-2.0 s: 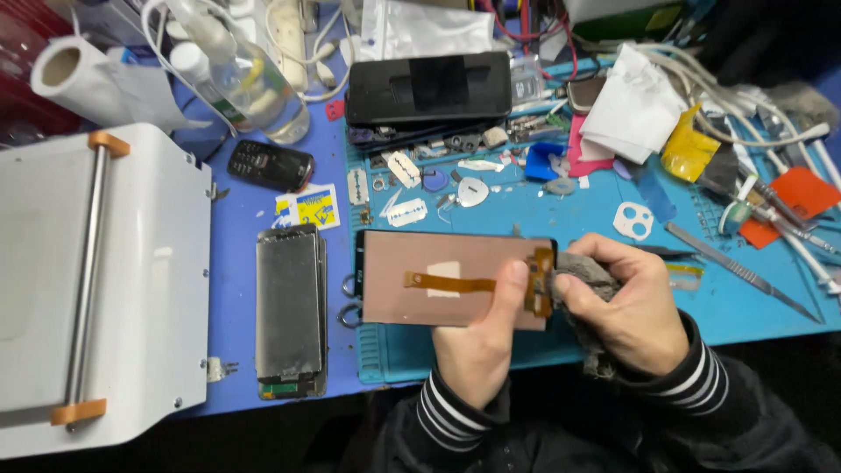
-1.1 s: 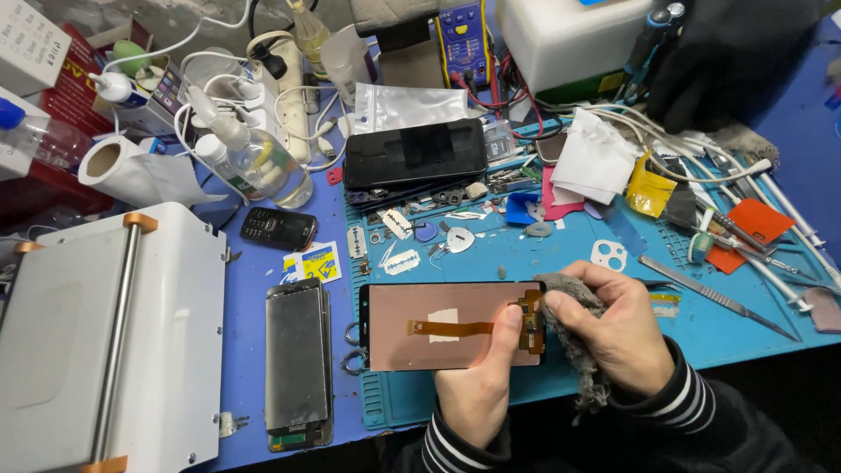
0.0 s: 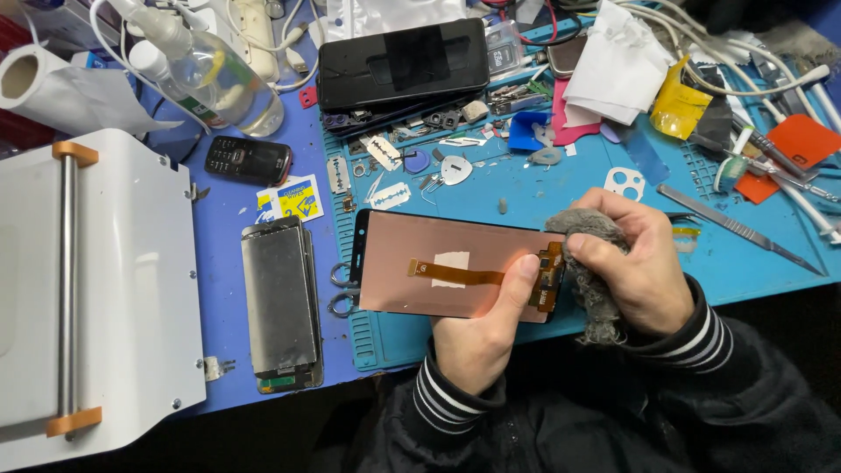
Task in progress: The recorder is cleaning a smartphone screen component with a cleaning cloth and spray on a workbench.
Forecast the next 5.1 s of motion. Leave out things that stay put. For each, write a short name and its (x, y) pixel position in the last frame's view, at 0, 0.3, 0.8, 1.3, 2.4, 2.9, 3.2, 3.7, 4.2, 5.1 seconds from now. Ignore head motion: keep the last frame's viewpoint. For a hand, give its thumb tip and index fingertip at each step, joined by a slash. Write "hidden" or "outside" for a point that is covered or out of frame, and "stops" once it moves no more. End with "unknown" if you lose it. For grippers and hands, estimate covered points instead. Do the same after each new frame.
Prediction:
copper-backed phone screen with flex cable: (457, 267) (447, 261) (457, 277) (445, 274) (454, 273) (424, 273) (420, 270) (417, 269) (400, 265) (461, 268)
gray cleaning cloth: (591, 269) (606, 252) (587, 260) (579, 262) (584, 262) (562, 270) (561, 271) (554, 275) (549, 290) (600, 257)
left hand: (531, 264)/(520, 254) (510, 250)/(501, 232) (531, 267)/(523, 244) (524, 258)/(506, 241) (523, 270)/(528, 246) (493, 246)/(491, 234) (489, 246)/(480, 235) (485, 248)/(479, 239) (456, 240)/(428, 227) (524, 271)/(517, 261)
right hand: (566, 235)/(569, 238) (601, 195)/(598, 192) (568, 217)/(569, 221) (556, 222)/(557, 223) (566, 214)/(569, 222) (535, 250)/(542, 255) (533, 252)/(544, 258) (528, 252)/(539, 257) (522, 299)/(529, 297) (606, 216)/(603, 213)

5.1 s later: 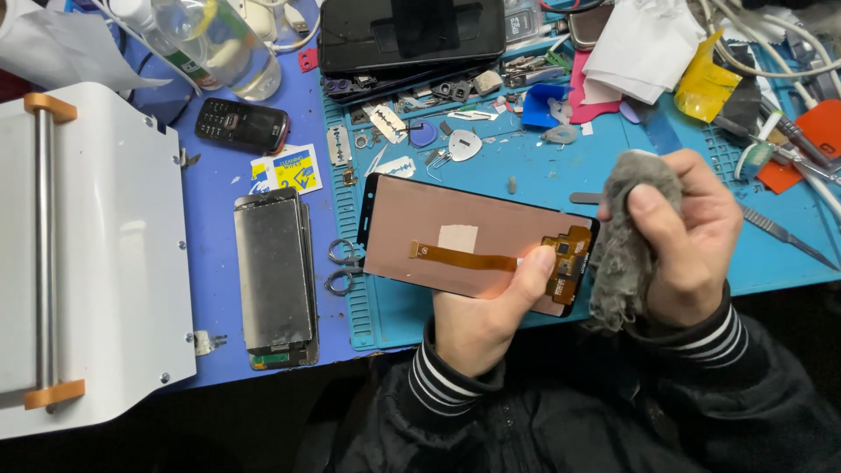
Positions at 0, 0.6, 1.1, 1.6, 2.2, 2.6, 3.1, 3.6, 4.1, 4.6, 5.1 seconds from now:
copper-backed phone screen with flex cable: (477, 246) (459, 231) (466, 230) (459, 232) (457, 233) (470, 233) (510, 247) (522, 246) (525, 252) (516, 248) (516, 251)
gray cleaning cloth: (627, 239) (597, 266) (603, 259) (595, 253) (599, 257) (603, 243) (586, 216) (613, 224) (643, 176) (642, 243) (611, 255)
left hand: (547, 252)/(538, 240) (478, 216)/(464, 196) (498, 224)/(490, 226) (493, 227)/(479, 229) (493, 229)/(485, 238) (501, 228)/(497, 230) (544, 253)/(533, 246) (552, 251)/(552, 230) (558, 261)/(542, 270) (530, 239)/(530, 212) (527, 244)/(528, 218)
right hand: (639, 195)/(634, 192) (601, 235)/(588, 221) (567, 250)/(583, 259) (557, 248)/(580, 256) (564, 250)/(591, 265) (568, 231)/(581, 237) (548, 187)/(566, 199) (576, 196)/(589, 194) (625, 107)/(656, 115) (645, 187)/(639, 191) (577, 240)/(582, 227)

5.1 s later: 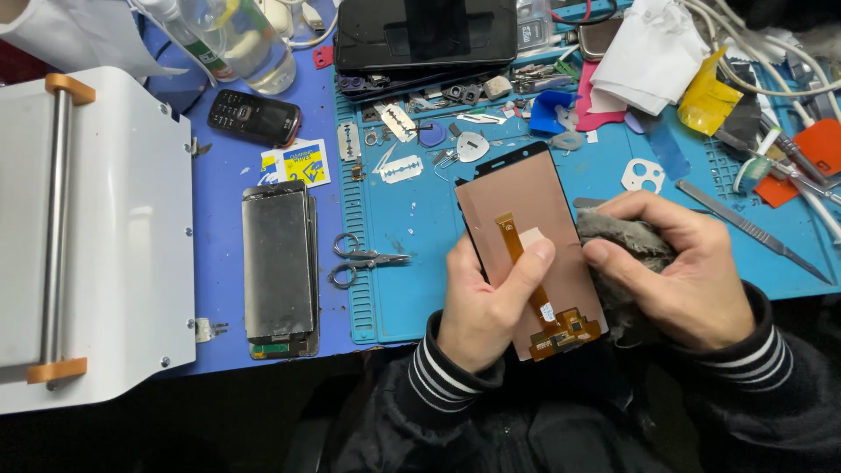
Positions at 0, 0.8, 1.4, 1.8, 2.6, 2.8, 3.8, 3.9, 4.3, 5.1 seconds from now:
copper-backed phone screen with flex cable: (531, 252) (525, 250) (528, 236) (500, 260) (489, 246) (484, 245) (483, 247) (486, 248) (493, 249) (488, 257)
gray cleaning cloth: (623, 260) (640, 226) (631, 267) (601, 264) (607, 252) (590, 242) (553, 225) (584, 224) (681, 198) (603, 372)
left hand: (543, 245)/(543, 221) (523, 234)/(523, 218) (490, 249)/(432, 180) (559, 352)/(559, 308) (585, 303)/(557, 277) (549, 277)/(558, 265) (541, 280)/(556, 263) (553, 280)/(560, 266) (555, 277)/(561, 266) (584, 366)/(573, 349)
right hand: (590, 244)/(595, 231) (636, 180)/(636, 179) (592, 239)/(606, 225) (563, 254)/(569, 231) (598, 258)/(575, 237) (600, 242)/(556, 229) (563, 229)/(521, 222) (603, 227)/(546, 225) (672, 197)/(663, 157) (626, 349)/(618, 337)

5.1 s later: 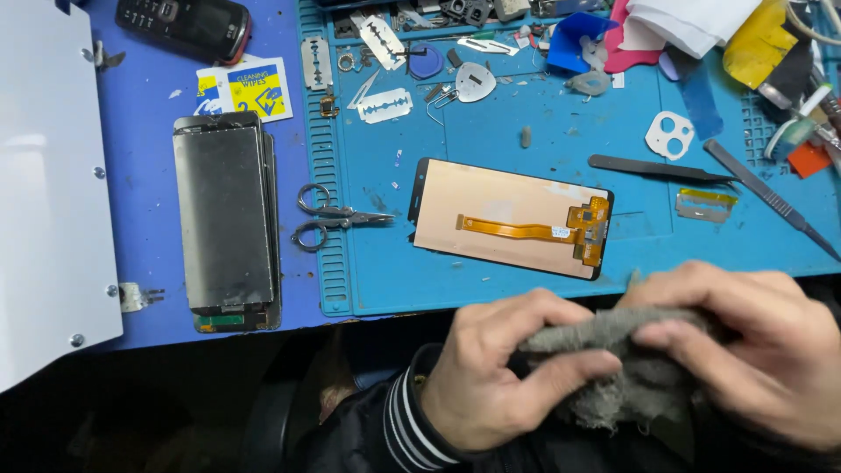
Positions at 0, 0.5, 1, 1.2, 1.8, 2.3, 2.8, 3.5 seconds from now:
gray cleaning cloth: (620, 361) (525, 332) (394, 391) (414, 396) (352, 402) (347, 366) outside outside
left hand: (609, 364)/(593, 339) (507, 309)/(490, 295) (385, 359)/(403, 367) (413, 388)/(424, 373) (356, 390)/(380, 377) (311, 346)/(329, 348) outside/(130, 414) outside/(181, 463)
right hand: (642, 333)/(632, 316) (557, 341)/(570, 327) (451, 358)/(418, 332) outside/(350, 392) outside outside outside unknown

